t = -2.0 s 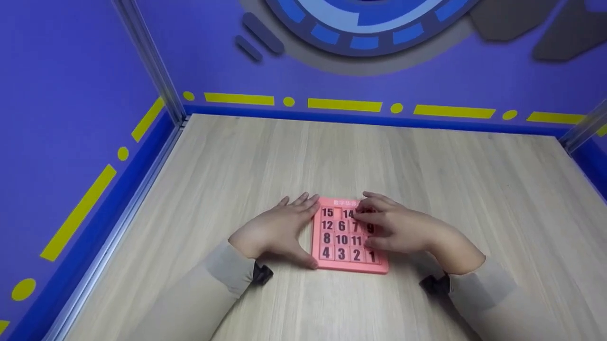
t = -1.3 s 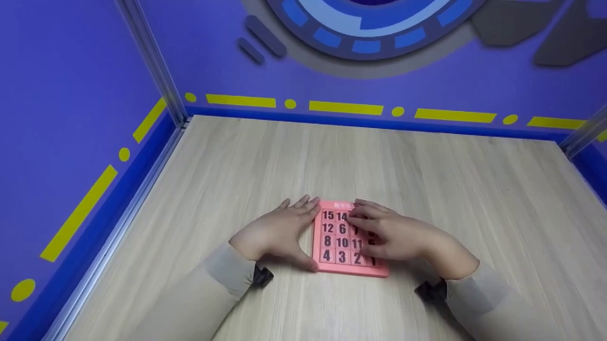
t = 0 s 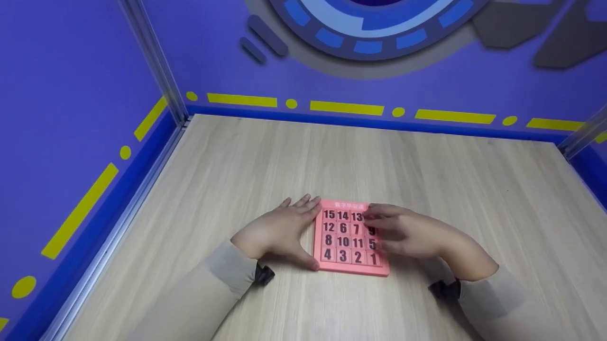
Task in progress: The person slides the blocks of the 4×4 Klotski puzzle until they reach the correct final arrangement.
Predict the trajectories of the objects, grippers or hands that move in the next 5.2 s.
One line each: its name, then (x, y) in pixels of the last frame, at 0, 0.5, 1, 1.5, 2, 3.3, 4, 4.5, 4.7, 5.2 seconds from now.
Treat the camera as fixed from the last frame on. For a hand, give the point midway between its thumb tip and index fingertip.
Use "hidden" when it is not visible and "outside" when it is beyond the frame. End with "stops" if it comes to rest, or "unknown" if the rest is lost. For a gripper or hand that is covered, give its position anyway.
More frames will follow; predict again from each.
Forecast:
pink number 9 tile: (372, 231) (372, 231) (372, 230) (372, 223) (372, 219) stops
pink number 5 tile: (373, 244) (373, 244) (373, 244) (373, 244) (373, 244) (372, 244) (373, 242) (372, 233) (372, 232) (366, 224)
right hand: (373, 236) (377, 239) (382, 249) (380, 246) (379, 244) (382, 262) (380, 269) (380, 262) (380, 259) (381, 269)

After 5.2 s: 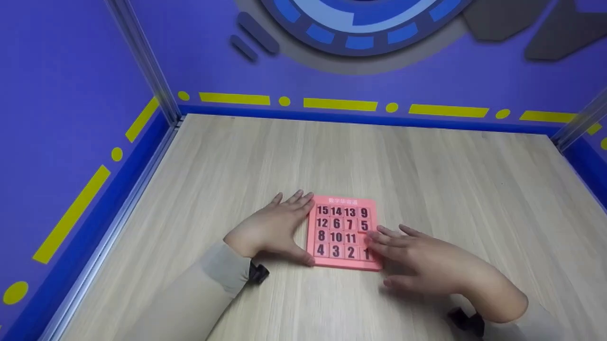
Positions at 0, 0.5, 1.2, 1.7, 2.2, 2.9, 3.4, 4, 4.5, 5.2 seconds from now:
pink number 1 tile: (366, 254) (361, 248) (359, 235) (360, 233) (360, 232) (360, 232) (360, 232) (360, 232) (360, 232) hidden
right hand: (376, 265) (373, 275) (371, 261) (367, 259) (353, 269) (364, 267) (363, 264) (341, 268) (349, 267) (349, 260)

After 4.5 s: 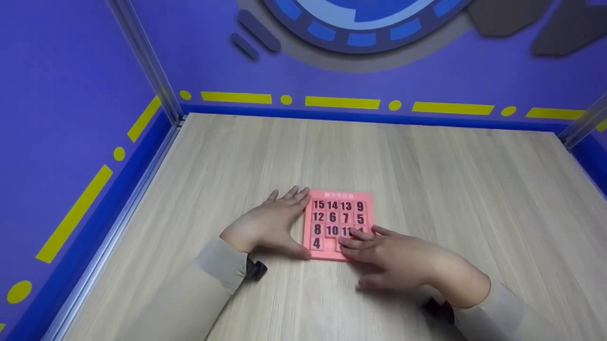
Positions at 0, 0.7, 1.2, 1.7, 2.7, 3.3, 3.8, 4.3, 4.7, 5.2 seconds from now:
pink number 4 tile: (317, 243) (317, 243) (318, 242) (328, 244) stops
pink number 8 tile: (318, 229) (318, 229) (318, 229) (318, 229) (318, 229) (317, 239) stops
right hand: (350, 267) (350, 259) (323, 267) (332, 265) (328, 245) (327, 252) (327, 253) (326, 230) (325, 234) (326, 243)

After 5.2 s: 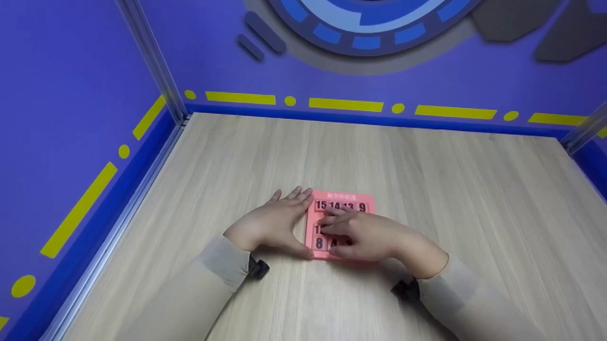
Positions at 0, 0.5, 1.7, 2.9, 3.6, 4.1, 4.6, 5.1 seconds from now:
pink number 14 tile: (334, 206) hidden hidden (323, 204) stops
pink number 13 tile: (348, 207) hidden hidden hidden hidden (346, 207) (337, 206) (335, 206)
pink number 15 tile: (321, 205) (320, 205) (321, 217) stops
right hand: (328, 244) (328, 224) (330, 224) (333, 224) (346, 221) (355, 223) (346, 225) (351, 221)

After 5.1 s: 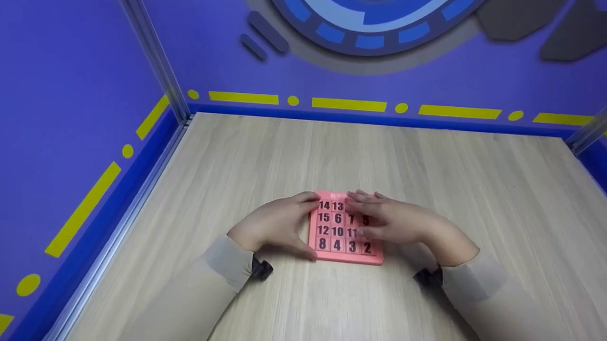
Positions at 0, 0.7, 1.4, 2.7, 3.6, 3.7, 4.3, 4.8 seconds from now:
pink number 5 tile: (365, 221) (365, 221) (365, 221) (365, 213) (364, 209) stops
right hand: (354, 221) (370, 224) (362, 228) (373, 235) (372, 233) (373, 235) (374, 260) (373, 252)

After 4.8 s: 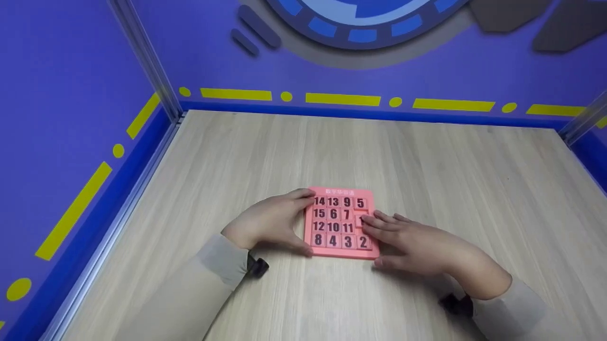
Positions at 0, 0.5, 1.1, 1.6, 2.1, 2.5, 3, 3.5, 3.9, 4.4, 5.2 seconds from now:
pink number 2 tile: (363, 242) (363, 242) (363, 242) (363, 241) (362, 232) (362, 229) (362, 229) (362, 229) (362, 229) (362, 229) hidden
pink number 3 tile: (348, 242) (348, 242) (348, 242) (348, 242) (348, 242) (348, 242) (348, 242) (349, 242) (359, 242) (362, 243) hidden
right hand: (369, 247) (372, 245) (372, 245) (372, 268) (371, 259) (370, 255) (361, 258) (357, 264) (365, 263) (371, 263) (340, 261)

